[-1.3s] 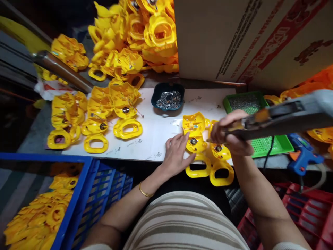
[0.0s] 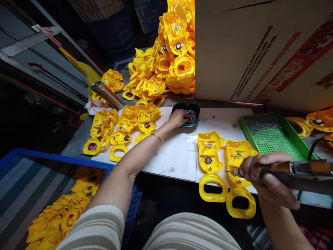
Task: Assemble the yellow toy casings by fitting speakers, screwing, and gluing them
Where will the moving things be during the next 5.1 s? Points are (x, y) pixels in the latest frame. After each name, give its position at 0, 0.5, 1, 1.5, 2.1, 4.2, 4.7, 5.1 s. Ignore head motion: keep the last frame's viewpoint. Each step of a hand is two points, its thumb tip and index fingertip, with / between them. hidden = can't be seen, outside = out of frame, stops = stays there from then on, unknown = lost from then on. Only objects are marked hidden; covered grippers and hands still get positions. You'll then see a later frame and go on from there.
grey electric screwdriver: (297, 175) (306, 179) (313, 196) (307, 195) (291, 195) (247, 158) outside outside
yellow toy casing with ring handle: (210, 161) (210, 161) (210, 161) (210, 161) (210, 161) (208, 161) (214, 156) (212, 150)
small metal screw: hidden hidden (216, 168) (216, 171) (217, 175) hidden hidden hidden
left hand: (189, 121)/(190, 120) (188, 115)/(188, 116) (217, 164)/(217, 165) (219, 180)/(221, 168) (218, 179)/(219, 179) (210, 170)/(206, 151) (221, 186)/(226, 171) (218, 196)/(233, 191)
right hand: (269, 179)/(264, 164) (270, 182)/(268, 167) (302, 193)/(298, 181) (298, 189)/(293, 181) (277, 195)/(274, 177) (205, 167)/(208, 156) outside/(331, 162) (324, 182)/(316, 165)

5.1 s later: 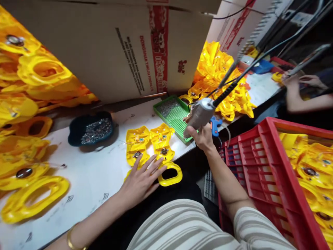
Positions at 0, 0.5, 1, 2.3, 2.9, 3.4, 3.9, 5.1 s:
blue hot glue gun: (215, 125) (215, 123) (247, 140) (190, 151) (190, 151) (190, 150) (191, 150) (176, 133)
yellow toy casing with ring handle: (137, 149) (131, 142) stops
yellow toy casing with ring handle: (164, 151) (153, 155) (145, 160) (143, 163) stops
left hand: (161, 182)/(168, 168) (118, 173)/(141, 168) (144, 169)/(141, 149) (173, 161)/(163, 136) (173, 162)/(164, 137) unknown
right hand: (188, 130)/(188, 123) (212, 128)/(218, 127) (229, 152)/(232, 146) (190, 161)/(187, 163) (189, 161)/(190, 166) (190, 160)/(191, 165) (191, 162)/(192, 164) (174, 144)/(179, 150)

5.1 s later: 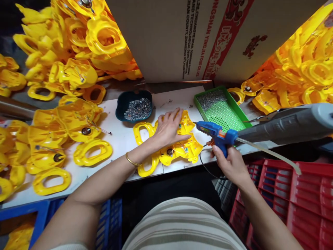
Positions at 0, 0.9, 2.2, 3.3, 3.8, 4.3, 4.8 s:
blue hot glue gun: (217, 135) (215, 133) (216, 134) (240, 161) (287, 142) (270, 143) (270, 143)
left hand: (189, 136)/(183, 110) (189, 137)/(184, 111) (188, 138)/(184, 111) (188, 135)/(184, 110) (186, 130)/(184, 106) (174, 159)/(165, 137) (177, 166)/(167, 144)
right hand: (212, 147)/(213, 155) (210, 144)/(212, 150) (211, 145)/(213, 153) (234, 175)/(226, 169) (276, 145)/(269, 146) (277, 146)/(276, 145) (178, 162)/(174, 155)

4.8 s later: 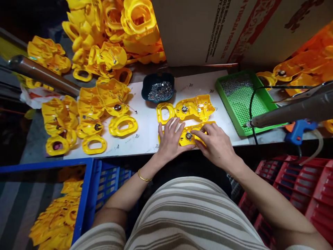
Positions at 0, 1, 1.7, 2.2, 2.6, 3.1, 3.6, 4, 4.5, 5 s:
yellow toy casing with ring handle: (188, 136) (190, 137) (191, 138) (190, 138) (189, 139) (185, 145) (180, 144) (180, 148) (182, 142) (179, 138)
left hand: (194, 145)/(185, 124) (210, 134)/(212, 134) (211, 132)/(210, 133) (214, 133)/(211, 134) (214, 134)/(212, 136) (208, 141)/(209, 142) (203, 142)/(204, 143) (204, 145)/(205, 132) (208, 138)/(209, 128) (198, 131)/(200, 122)
right hand: (196, 139)/(193, 134) (217, 132)/(214, 130) (231, 131)/(224, 127) (222, 137)/(215, 132) (219, 138)/(214, 133) (212, 138)/(203, 136) (207, 141)/(199, 135) (205, 141)/(197, 136) (207, 137)/(200, 130) (219, 103)/(213, 100)

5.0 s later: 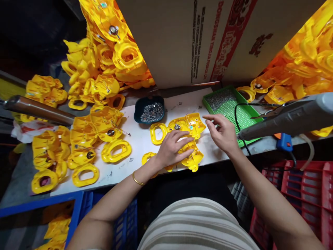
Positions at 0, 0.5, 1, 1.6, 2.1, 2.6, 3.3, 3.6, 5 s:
yellow toy casing with ring handle: (178, 128) (179, 127) (179, 127) (178, 128) (177, 129) (176, 127) (171, 144) (174, 153) outside
yellow toy casing with ring handle: (174, 157) (173, 156) (173, 156) (173, 156) (173, 156) (173, 156) (173, 156) (170, 164) outside
left hand: (191, 148)/(193, 139) (180, 127)/(182, 125) (196, 120)/(197, 120) (197, 122)/(197, 123) (198, 123)/(197, 126) (196, 121)/(196, 122) (196, 142)/(196, 127) (185, 154)/(185, 133) unknown
right hand: (207, 120)/(202, 117) (192, 108)/(190, 108) (202, 112)/(198, 112) (203, 125)/(200, 119) (201, 124)/(197, 121) (197, 118)/(194, 116) (195, 139)/(187, 127) (193, 149)/(186, 139) outside

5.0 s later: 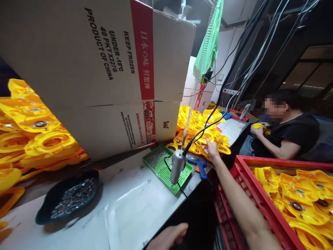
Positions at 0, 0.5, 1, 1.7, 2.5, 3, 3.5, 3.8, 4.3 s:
yellow toy casing with ring handle: outside outside outside outside (143, 211) (141, 212) (144, 211) (143, 211) (141, 213)
yellow toy casing with ring handle: hidden hidden hidden outside (101, 249) (100, 242) stops
small round speaker: outside outside outside outside (141, 211) (139, 212) (142, 211) (140, 207) (136, 206)

